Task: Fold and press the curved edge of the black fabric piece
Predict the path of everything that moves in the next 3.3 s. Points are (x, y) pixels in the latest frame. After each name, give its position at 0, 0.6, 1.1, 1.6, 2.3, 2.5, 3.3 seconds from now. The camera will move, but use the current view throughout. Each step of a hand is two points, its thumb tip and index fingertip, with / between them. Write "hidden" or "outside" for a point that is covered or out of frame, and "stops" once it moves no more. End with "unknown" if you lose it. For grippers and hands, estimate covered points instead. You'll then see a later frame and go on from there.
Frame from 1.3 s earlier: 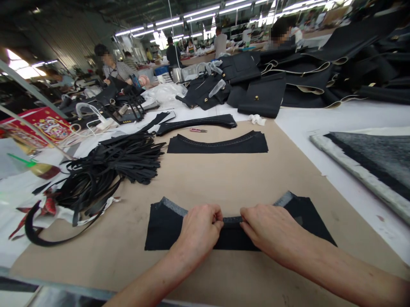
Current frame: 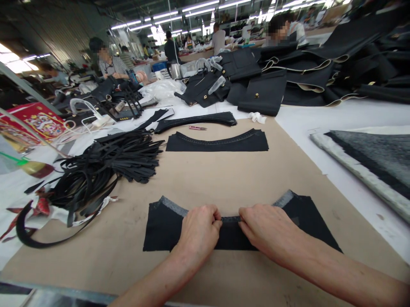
black fabric panel with gray curved edge: (233, 235) (232, 235) (245, 234) (244, 231) (241, 230) (241, 230) (251, 230)
thin black fabric strip: (231, 223) (230, 224) (241, 224) (240, 223) (239, 222) (237, 222) (249, 221)
left hand: (218, 223)/(220, 225) (215, 221)/(219, 216) (221, 241)/(240, 229) (227, 239)/(245, 227) (231, 238)/(250, 227) (245, 242)/(265, 224) (251, 235)/(271, 219)
right hand: (246, 219)/(249, 228) (249, 220)/(249, 224) (260, 220)/(268, 217) (278, 215)/(279, 219) (268, 215)/(279, 213) (268, 215)/(277, 208) (298, 207)/(292, 206)

